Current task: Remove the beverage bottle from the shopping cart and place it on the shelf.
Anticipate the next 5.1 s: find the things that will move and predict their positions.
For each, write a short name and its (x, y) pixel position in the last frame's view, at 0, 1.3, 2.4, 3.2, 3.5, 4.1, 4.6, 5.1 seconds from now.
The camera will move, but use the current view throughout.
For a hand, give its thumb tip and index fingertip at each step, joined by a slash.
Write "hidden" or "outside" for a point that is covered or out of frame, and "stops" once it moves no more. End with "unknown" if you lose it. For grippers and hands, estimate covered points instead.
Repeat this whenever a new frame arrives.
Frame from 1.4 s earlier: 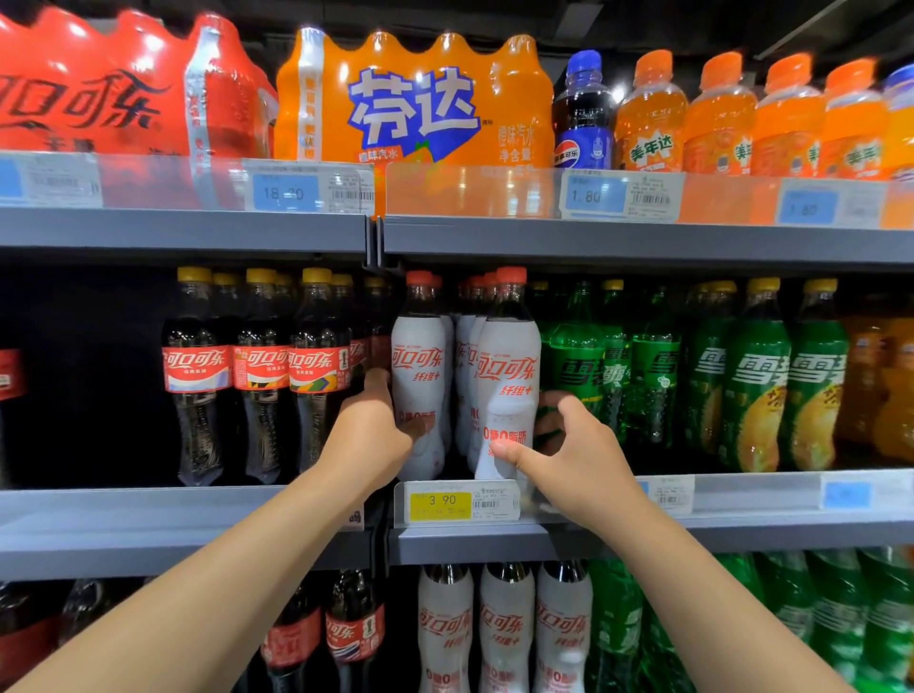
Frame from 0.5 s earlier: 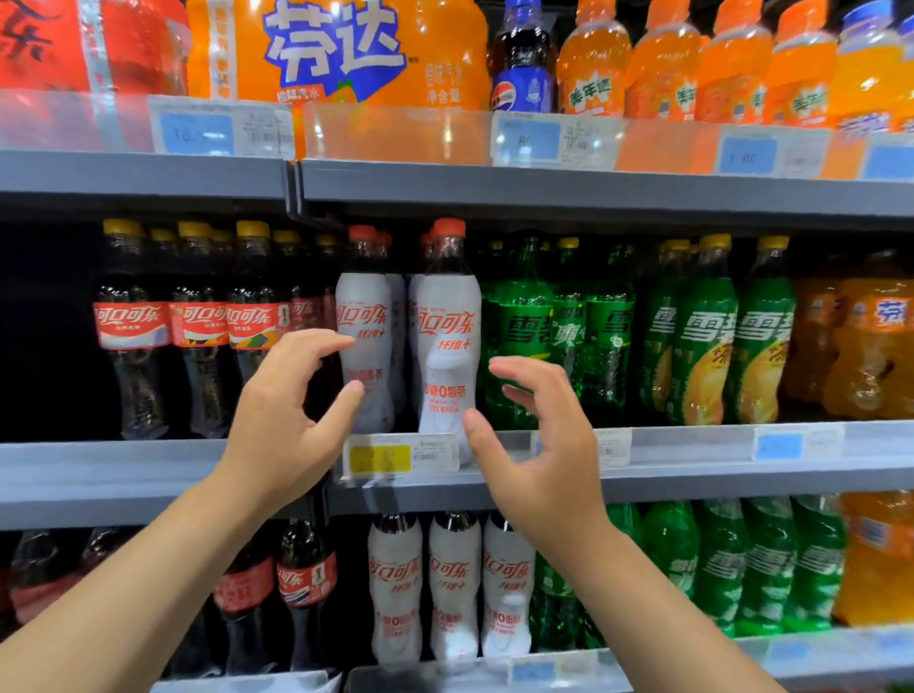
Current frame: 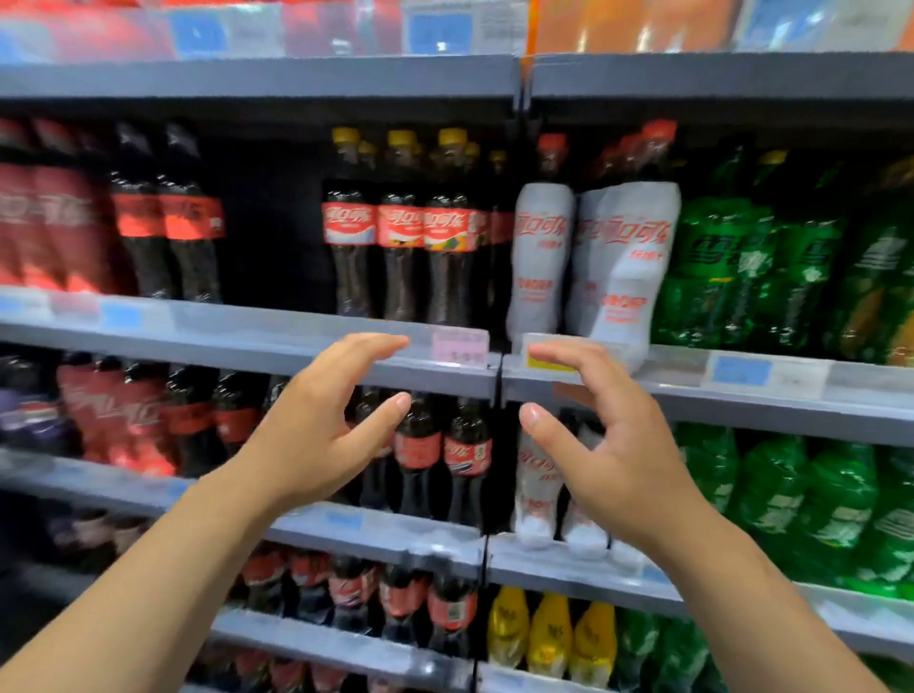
white-label Coca-Cola bottle with red cap: hidden outside outside outside outside outside outside (426, 344)
left hand: (391, 400)/(394, 347) outside outside outside outside outside outside/(25, 471) (401, 385)/(395, 211)
right hand: (520, 410)/(515, 358) outside outside outside outside outside outside (422, 456)/(434, 394)

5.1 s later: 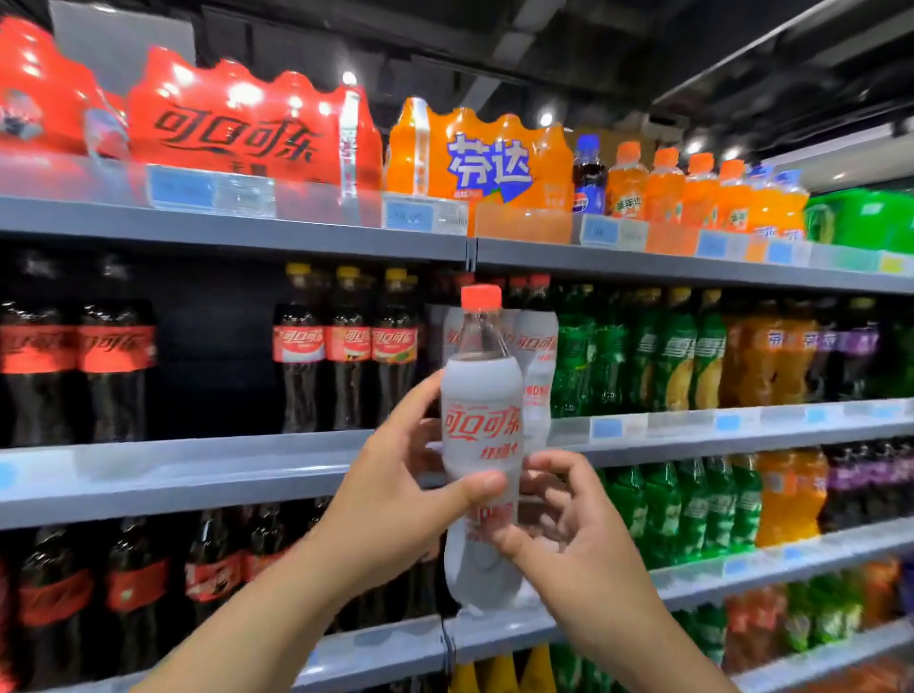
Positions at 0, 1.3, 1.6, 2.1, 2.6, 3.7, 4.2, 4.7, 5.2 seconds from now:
white-label Coca-Cola bottle with red cap: (481, 450) (479, 356) (473, 356) (468, 356) (461, 356) (435, 364) stops
left hand: (502, 483)/(466, 365) (501, 371)/(486, 357) (493, 370)/(475, 366) (497, 387)/(470, 352) (494, 390)/(451, 333) (606, 376)/(558, 336) (567, 381)/(545, 355) (562, 383)/(537, 357) (587, 386)/(549, 345)
right hand: (485, 535)/(510, 484) (524, 395)/(535, 367) (525, 397)/(527, 364) (523, 397)/(534, 385) (524, 398)/(536, 389) (636, 385)/(630, 365) (587, 397)/(574, 369) (594, 398)/(577, 370) (693, 370)/(691, 357)

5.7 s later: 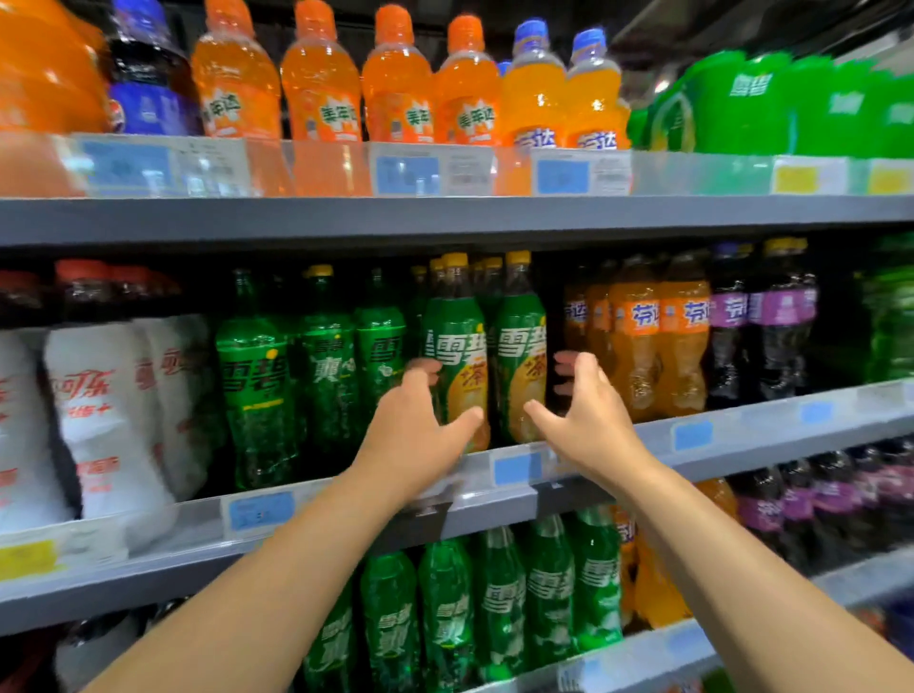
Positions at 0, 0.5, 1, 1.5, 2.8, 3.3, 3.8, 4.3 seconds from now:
left hand: (477, 405)/(431, 368) (477, 404)/(433, 371) (479, 409)/(431, 382) (479, 415)/(427, 384) (481, 388)/(443, 348) (693, 352)/(681, 291) (662, 344)/(617, 310) (662, 353)/(606, 313)
right hand: (524, 401)/(557, 359) (518, 406)/(524, 371) (512, 409)/(529, 375) (519, 412)/(525, 386) (586, 370)/(596, 329) (699, 360)/(710, 322) (680, 361)/(684, 333) (679, 364)/(701, 330)

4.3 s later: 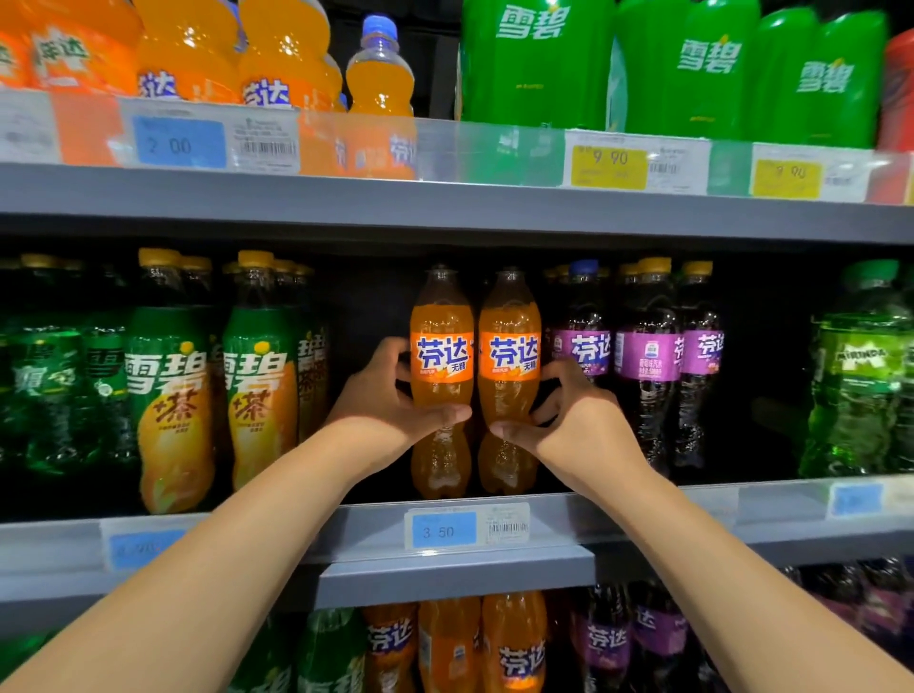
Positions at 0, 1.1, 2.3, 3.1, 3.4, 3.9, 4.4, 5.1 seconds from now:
purple Fanta bottle with yellow cap: (695, 366) (695, 366) (695, 366) (698, 373) (706, 372) (731, 374) hidden hidden
left hand: (469, 403)/(420, 342) (593, 411)/(582, 391) (654, 403)/(637, 348) (643, 412)/(664, 358) (653, 411)/(651, 370) (590, 465)/(582, 396) (201, 522)/(216, 466) outside
right hand: (491, 421)/(535, 377) (631, 401)/(677, 400) (706, 392)/(739, 353) (691, 430)/(699, 419) (703, 418)/(713, 390) (668, 463)/(669, 400) (392, 530)/(381, 454) outside

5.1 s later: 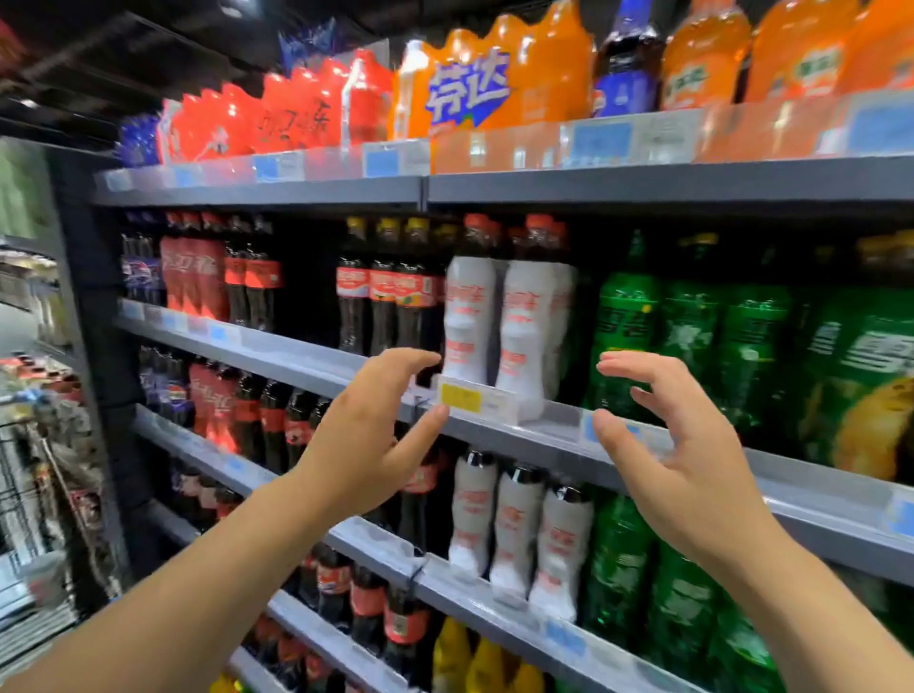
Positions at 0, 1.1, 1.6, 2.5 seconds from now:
left hand: (437, 402)/(431, 355) (345, 307)/(328, 274) (355, 314)/(345, 271) (354, 314)/(343, 285)
right hand: (591, 400)/(585, 363) (372, 341)/(416, 316) (406, 338)/(444, 315) (391, 332)/(439, 313)

